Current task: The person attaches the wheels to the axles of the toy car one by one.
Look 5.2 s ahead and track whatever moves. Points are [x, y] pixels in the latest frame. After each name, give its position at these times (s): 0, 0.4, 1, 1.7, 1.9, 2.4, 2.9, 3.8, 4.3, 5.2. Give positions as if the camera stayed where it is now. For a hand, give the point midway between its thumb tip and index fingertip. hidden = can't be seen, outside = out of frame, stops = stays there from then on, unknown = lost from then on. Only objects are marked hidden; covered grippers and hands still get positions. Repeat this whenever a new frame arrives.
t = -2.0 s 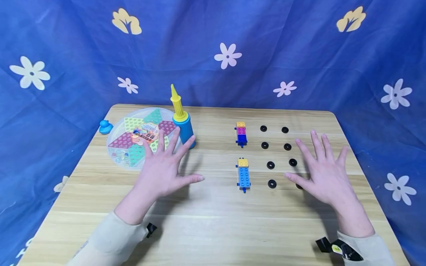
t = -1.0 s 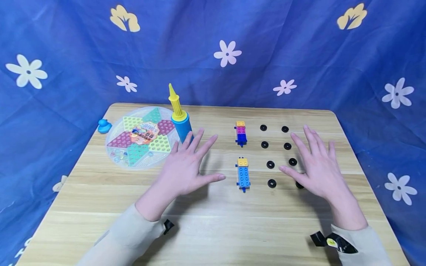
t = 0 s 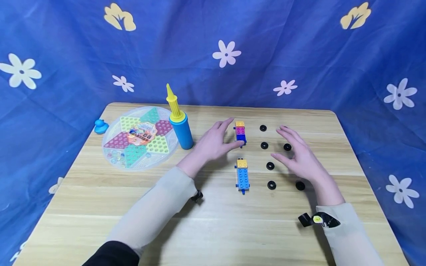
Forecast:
left hand: [227, 129] [231, 124] [233, 124] [231, 126] [231, 126] [230, 124] [231, 119] [236, 124] [234, 128] [236, 130]
right hand: [264, 142] [256, 140] [251, 142] [251, 144] [251, 144] [251, 142] [254, 139] [253, 140] [251, 144] [252, 148]

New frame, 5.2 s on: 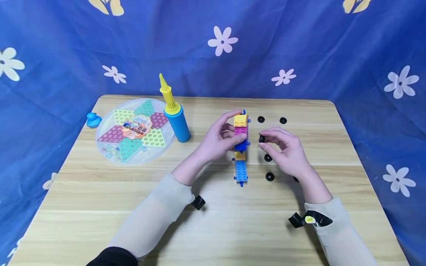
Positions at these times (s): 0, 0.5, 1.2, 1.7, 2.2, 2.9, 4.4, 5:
small black toy wheel: [262, 138] [259, 141] [255, 145] stops
right hand: [250, 141] [247, 143] [243, 147] stops

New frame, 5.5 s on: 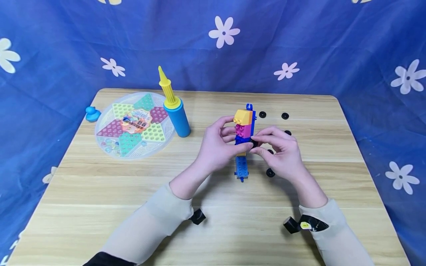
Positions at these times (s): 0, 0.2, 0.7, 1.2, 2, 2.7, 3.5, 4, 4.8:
yellow, pink and blue toy block car: [245, 130] [245, 131] [247, 134] [244, 136] [241, 135] [234, 136] [234, 137] stops
small black toy wheel: [255, 144] [254, 146] [249, 151] [248, 151] [245, 152] [239, 151] [238, 152] [238, 153] [241, 156]
small black toy wheel: [288, 133] [288, 133] [288, 133] [288, 133] [288, 133] [288, 133] [288, 133] [288, 133] [287, 120]
left hand: [234, 130] [233, 126] [236, 128] [235, 128] [231, 129] [225, 129] stops
right hand: [242, 146] [242, 148] [239, 153] [237, 153] [242, 153] [265, 130] [275, 132] [276, 133] [274, 120]

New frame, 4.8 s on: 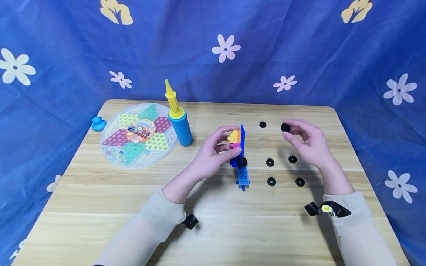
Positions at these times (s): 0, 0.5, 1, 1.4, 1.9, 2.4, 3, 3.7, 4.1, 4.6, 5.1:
yellow, pink and blue toy block car: [238, 147] [239, 146] [240, 147] [241, 148] [242, 150] [241, 150] [239, 152] [240, 156] [239, 159] stops
small black toy wheel: [242, 163] [243, 163] [244, 162] [246, 164] [247, 165] [246, 166] [245, 168] [246, 171] [245, 174] stops
small black toy wheel: [286, 128] [274, 131] [261, 136] [251, 138] [249, 139] [247, 140] [245, 143] [246, 147] [246, 149] [245, 149] [248, 153]
left hand: [229, 139] [230, 138] [232, 138] [234, 140] [235, 141] [234, 144] [232, 144] [232, 144] [233, 146] [232, 147] [234, 151]
right hand: [274, 129] [262, 134] [249, 139] [239, 141] [237, 142] [236, 142] [234, 144] [236, 148] stops

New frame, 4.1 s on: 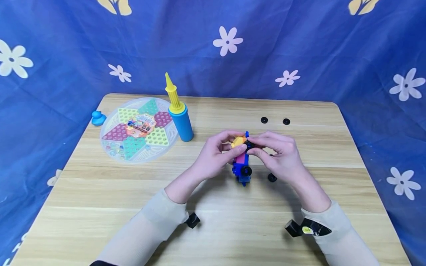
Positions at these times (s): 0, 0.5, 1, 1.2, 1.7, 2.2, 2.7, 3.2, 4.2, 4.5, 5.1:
yellow, pink and blue toy block car: [241, 156] [241, 157] [243, 156] [244, 154] [245, 156] [248, 147] [248, 146] [247, 148] [244, 144] [242, 145] [240, 143]
left hand: [234, 142] [233, 144] [235, 148] [236, 149] [237, 151] [236, 149] [235, 141] [235, 141] [228, 133] [230, 135] [227, 131]
right hand: [238, 147] [237, 148] [237, 147] [234, 149] [237, 150] [242, 152] [241, 154] [238, 156] [237, 158] stops

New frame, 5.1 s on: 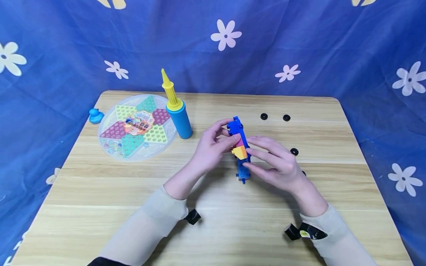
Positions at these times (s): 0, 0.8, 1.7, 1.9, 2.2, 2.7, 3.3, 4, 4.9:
small black toy wheel: [264, 116] [264, 116] [264, 117] [265, 116] [269, 113] [265, 120] [252, 132] [247, 134] [247, 137]
right hand: [236, 158] [262, 127] [252, 116] [253, 114] [257, 113] [251, 121] [238, 134] [232, 136] [233, 138]

